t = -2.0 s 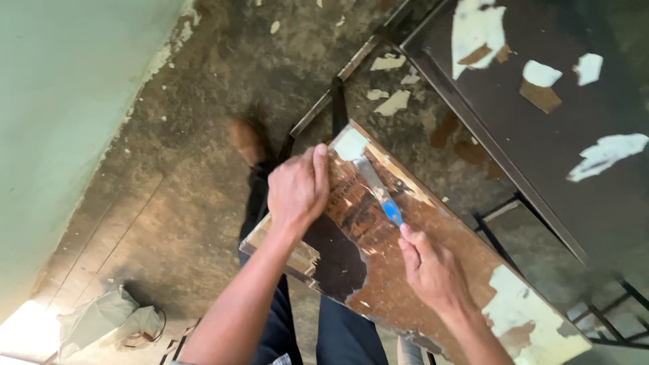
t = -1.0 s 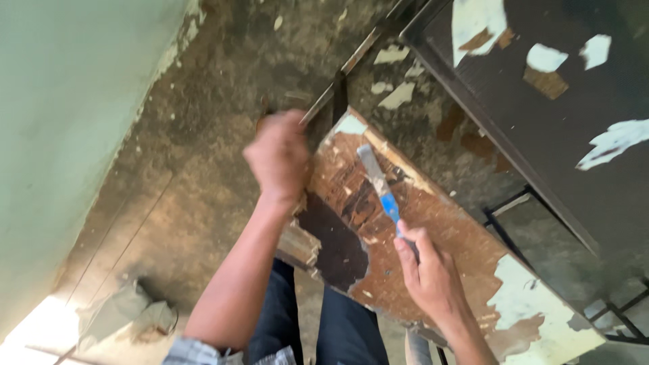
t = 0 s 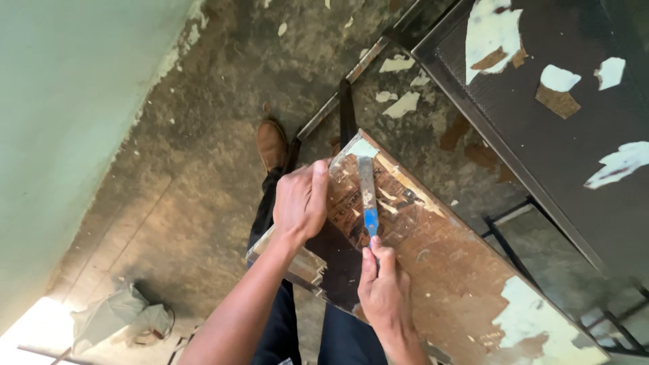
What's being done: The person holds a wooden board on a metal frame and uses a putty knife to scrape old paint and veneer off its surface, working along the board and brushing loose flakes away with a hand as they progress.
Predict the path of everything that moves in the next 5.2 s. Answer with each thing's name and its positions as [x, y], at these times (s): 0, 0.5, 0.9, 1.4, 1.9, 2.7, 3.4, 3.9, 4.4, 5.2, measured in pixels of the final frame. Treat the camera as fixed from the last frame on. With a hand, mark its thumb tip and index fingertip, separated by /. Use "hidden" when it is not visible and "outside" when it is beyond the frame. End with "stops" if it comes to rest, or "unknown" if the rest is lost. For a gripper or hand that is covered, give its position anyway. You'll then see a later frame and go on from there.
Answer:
putty knife with blue neck: [370, 218] [394, 203] [392, 195] [419, 249] [335, 290] [395, 320] [421, 309] [417, 316] [417, 313] [412, 325]
wooden board with peeling veneer: [451, 289] [453, 289] [455, 296] [445, 297] [470, 329] [489, 346] [486, 347] [491, 350] [484, 345] [485, 348]
left hand: [320, 164]/[331, 165] [304, 154]/[326, 157] [267, 142]/[287, 142] [339, 204]/[334, 173] [304, 204]/[316, 167] [469, 243]/[474, 216] [498, 255]/[476, 230] [486, 248]/[459, 225] [488, 252]/[467, 220] [476, 250]/[453, 220]
right hand: [370, 251]/[376, 248] [404, 241]/[409, 228] [388, 221]/[387, 204] [410, 286]/[419, 278] [335, 327]/[347, 320] [376, 354]/[380, 340] [404, 323]/[406, 318] [399, 333]/[400, 330] [398, 333]/[398, 324] [398, 335]/[400, 331]

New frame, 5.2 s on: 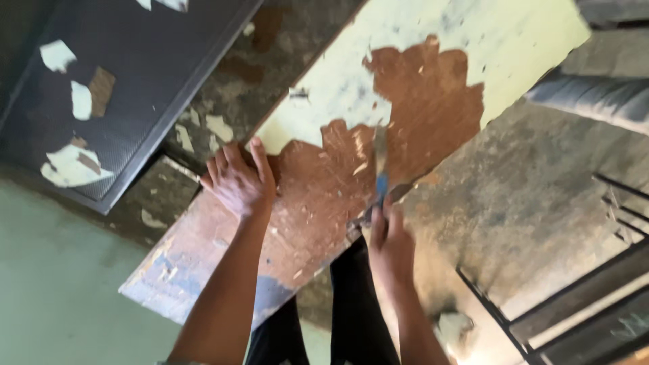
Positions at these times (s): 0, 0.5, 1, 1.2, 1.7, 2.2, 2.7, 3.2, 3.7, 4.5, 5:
putty knife with blue neck: [381, 185] [447, 111] [399, 186] [406, 181] [417, 150] [419, 180] [417, 163] [436, 114] [438, 108] [423, 128] [500, 87]
wooden board with peeling veneer: [355, 152] [358, 158] [361, 155] [359, 154] [361, 144] [355, 146] [358, 145] [359, 143] [360, 142] [339, 149] [336, 161]
left hand: [254, 137]/[240, 147] [252, 143]/[234, 152] [253, 144]/[240, 159] [250, 143]/[237, 159] [258, 132]/[228, 125] [384, 205]/[372, 202] [362, 112]/[348, 81] [360, 113]/[336, 73] [356, 115]/[328, 77] [390, 129]/[355, 104] [289, 110]/[272, 99]
right hand: [376, 213]/[384, 201] [421, 159]/[421, 171] [398, 216]/[403, 209] [412, 205]/[416, 199] [435, 187]/[430, 183] [420, 212]/[424, 198] [427, 191]/[430, 180] [468, 136]/[456, 121] [475, 123]/[455, 110] [452, 142]/[447, 127] [506, 133]/[507, 107]

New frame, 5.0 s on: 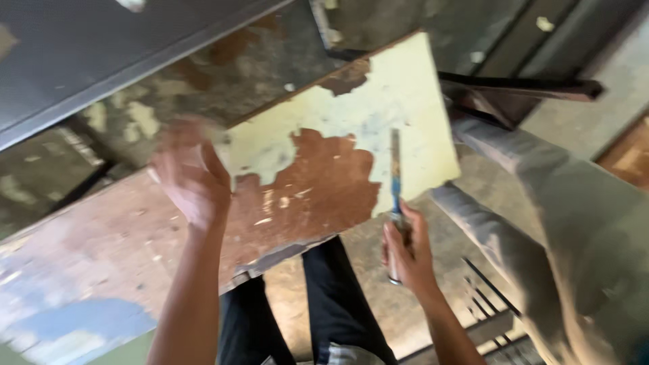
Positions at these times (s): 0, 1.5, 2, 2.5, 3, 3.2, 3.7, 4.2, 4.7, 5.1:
putty knife with blue neck: [396, 189] [303, 193] [213, 238] [195, 208] [199, 202] [199, 203] [225, 219] [223, 226] [243, 217] [240, 220]
wooden board with peeling veneer: [243, 208] [249, 202] [256, 202] [255, 203] [255, 200] [255, 200] [252, 206] [258, 200] [258, 199] [254, 196]
large cream veneer flake: hidden hidden [205, 163] [205, 163] [205, 163] [205, 163] [223, 162] [172, 84] hidden hidden
left hand: [213, 147]/[199, 132] [118, 146]/[122, 155] [136, 148]/[128, 173] [139, 146]/[131, 162] [138, 153]/[127, 164] [137, 153]/[121, 157] [195, 146]/[212, 143] [189, 153]/[185, 134] [185, 151]/[178, 141] [184, 146]/[179, 131]
right hand: [390, 227]/[397, 206] [308, 242]/[312, 201] [207, 277]/[213, 251] [178, 255]/[201, 228] [177, 243]/[201, 223] [176, 238]/[205, 212] [203, 268]/[229, 236] [199, 263]/[223, 242] [219, 254]/[240, 232] [218, 256]/[235, 229]

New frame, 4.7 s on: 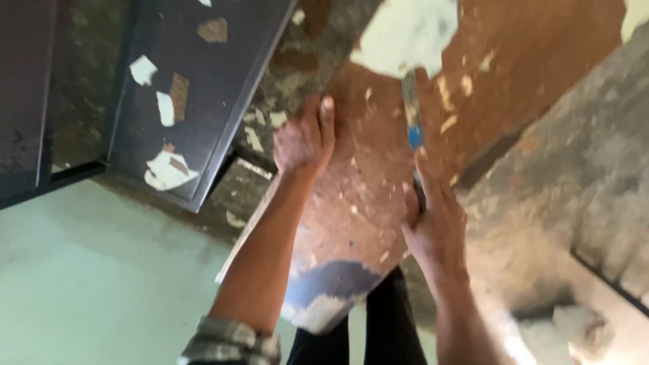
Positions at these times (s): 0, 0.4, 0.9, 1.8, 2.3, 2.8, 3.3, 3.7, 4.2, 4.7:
putty knife with blue neck: [415, 136] [414, 136] [386, 118] [392, 121] [376, 102] [409, 137] [392, 138] [387, 127] [400, 112] [407, 116]
left hand: [329, 96]/[318, 99] [326, 93]/[315, 88] [329, 91]/[318, 97] [331, 97]/[326, 104] [328, 90]/[319, 90] [335, 90]/[322, 100] [332, 103]/[318, 111] [331, 108]/[311, 110] [329, 102]/[315, 116] [322, 103]/[309, 114]
right hand: [407, 185]/[419, 153] [409, 183]/[412, 152] [381, 161]/[394, 130] [392, 168]/[396, 135] [389, 136]/[396, 100] [406, 186]/[412, 154] [383, 185]/[392, 154] [373, 171]/[384, 142] [391, 156]/[393, 124] [401, 161]/[412, 132]

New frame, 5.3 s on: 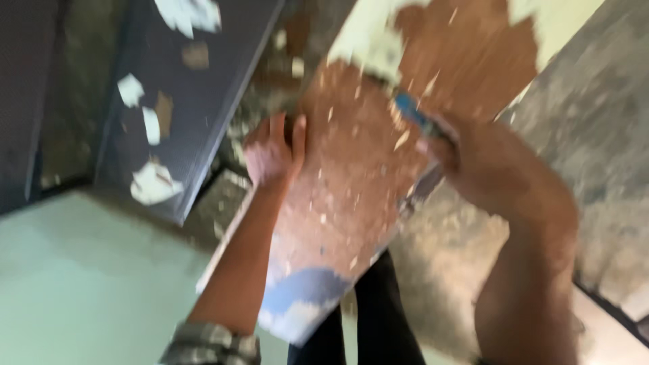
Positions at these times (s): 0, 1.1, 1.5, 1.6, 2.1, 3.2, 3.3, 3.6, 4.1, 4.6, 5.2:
putty knife with blue neck: [407, 105] [416, 92] [423, 63] [427, 45] [440, 93] [397, 87] [403, 83] [413, 93] [389, 110] [414, 76] [409, 96]
left hand: [303, 116]/[288, 111] [312, 87]/[304, 105] [323, 85]/[305, 93] [337, 84]/[308, 70] [311, 40]/[305, 30] [307, 57]/[309, 87] [310, 52]/[306, 79] [317, 58]/[314, 82] [317, 71]/[317, 94] [312, 74]/[315, 95] [344, 74]/[322, 64]
right hand: [415, 148]/[421, 132] [426, 138]/[421, 113] [437, 109]/[434, 89] [443, 88]/[442, 73] [464, 140]/[454, 103] [414, 126]/[406, 100] [418, 125]/[410, 98] [421, 137]/[419, 102] [405, 146]/[395, 121] [425, 91]/[417, 81] [422, 138]/[418, 113]

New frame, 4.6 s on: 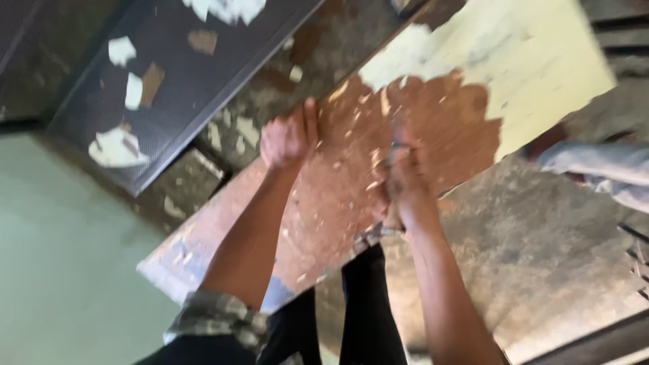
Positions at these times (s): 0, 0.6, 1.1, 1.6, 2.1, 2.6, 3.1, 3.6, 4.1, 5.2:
putty knife with blue neck: [396, 137] [388, 150] [383, 154] [389, 152] [382, 121] [395, 136] [408, 139] [399, 135] [416, 121] [406, 120]
left hand: [310, 100]/[306, 117] [338, 110]/[321, 94] [359, 123]/[355, 106] [366, 128]/[360, 108] [363, 128]/[362, 102] [370, 101]/[383, 68] [358, 71]/[373, 66] [349, 73]/[358, 59] [375, 56]/[385, 51] outside
right hand: [402, 153]/[398, 141] [389, 188]/[392, 167] [381, 193]/[385, 171] [386, 185]/[391, 163] [379, 154]/[384, 134] [389, 166]/[394, 151] [395, 172]/[401, 154] [395, 160]/[398, 143] [411, 159]/[415, 141] [398, 156]/[411, 133]

